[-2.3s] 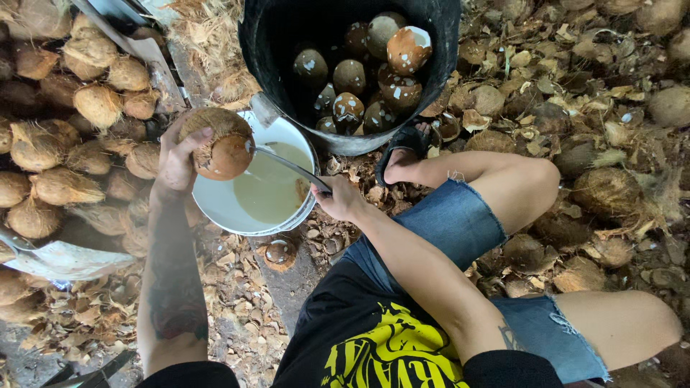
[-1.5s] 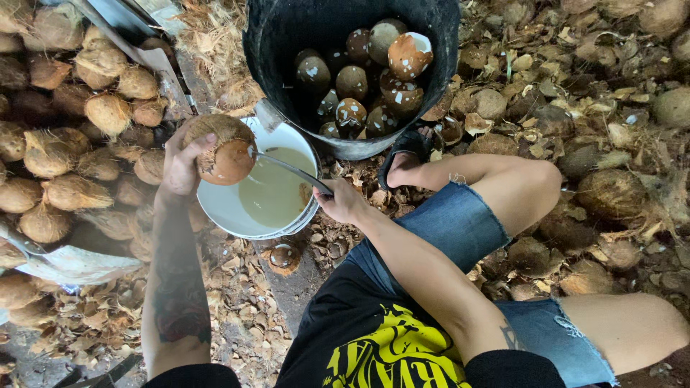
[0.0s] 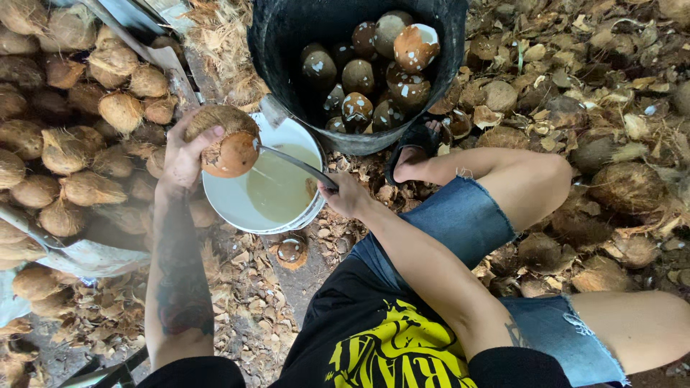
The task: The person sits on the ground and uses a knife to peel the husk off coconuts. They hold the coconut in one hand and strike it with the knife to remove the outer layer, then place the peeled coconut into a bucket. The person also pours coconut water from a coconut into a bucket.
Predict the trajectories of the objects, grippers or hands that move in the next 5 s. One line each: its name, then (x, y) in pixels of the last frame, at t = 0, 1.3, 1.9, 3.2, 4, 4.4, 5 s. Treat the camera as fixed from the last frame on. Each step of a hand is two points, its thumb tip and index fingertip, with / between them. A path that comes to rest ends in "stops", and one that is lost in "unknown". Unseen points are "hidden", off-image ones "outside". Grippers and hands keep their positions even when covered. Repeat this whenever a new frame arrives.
left hand: (224, 133)/(211, 108) (231, 127)/(212, 100) (230, 127)/(212, 101) (234, 131)/(213, 105) (241, 124)/(217, 100) (242, 125)/(219, 99) (242, 130)/(210, 100)

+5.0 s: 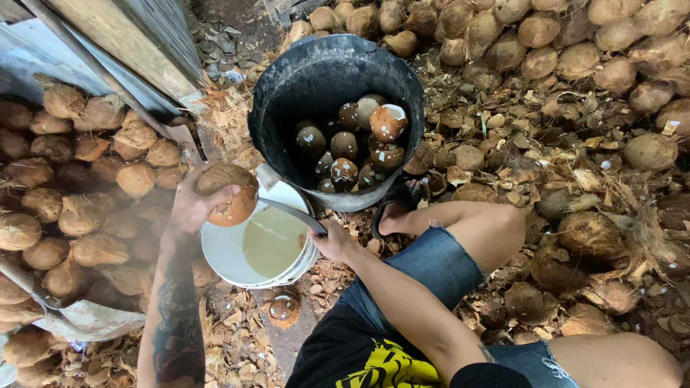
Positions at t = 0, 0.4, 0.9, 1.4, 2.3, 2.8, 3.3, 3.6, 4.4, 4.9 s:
partly shelled brown coconut: (227, 194) (244, 197) (247, 213) (287, 108) (544, 236) (514, 240) (517, 239) (524, 241) (537, 242) (532, 234)
large curved knife: (296, 214) (306, 216) (315, 216) (372, 196) (573, 336) outside (525, 313) (588, 321) (506, 300) (507, 292)
left hand: (239, 194)/(214, 170) (267, 215)/(244, 182) (266, 221)/(237, 201) (259, 86)/(282, 84) (551, 196)/(562, 227) (520, 213)/(525, 232) (522, 218)/(523, 230) (526, 216)/(531, 233) (545, 210)/(546, 238) (539, 207)/(547, 229)
right hand: (310, 243)/(311, 247) (316, 248)/(320, 253) (323, 250)/(327, 254) (352, 229)/(352, 220) (526, 321)/(529, 329) (541, 364)/(549, 372) (481, 326)/(476, 338) (517, 323)/(531, 327) (472, 325)/(475, 329) (491, 327)/(505, 320)

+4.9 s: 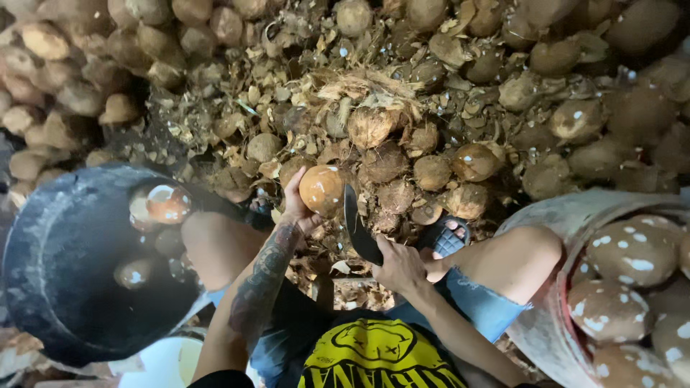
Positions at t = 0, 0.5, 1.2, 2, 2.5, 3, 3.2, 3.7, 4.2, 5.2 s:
large curved knife: (359, 231) (408, 212) (357, 223) (378, 222) (369, 214) (420, 280) (370, 228) (374, 193) (361, 214) (370, 208)
left hand: (305, 170)/(329, 173) (333, 184)/(315, 157) (320, 184)/(322, 156) (296, 170)/(320, 169) (306, 166)/(325, 171) (313, 171)/(325, 177) (322, 177)/(333, 172) (303, 174)/(320, 174) (312, 172)/(330, 175) (301, 165)/(320, 164)
right hand: (372, 266)/(376, 248) (383, 263)/(390, 274) (355, 266)/(361, 271) (365, 267)/(369, 274) (359, 255)/(363, 247) (357, 263)/(360, 260) (364, 253)/(368, 254) (349, 228)/(355, 257) (359, 258)/(370, 262) (366, 248)/(371, 250)

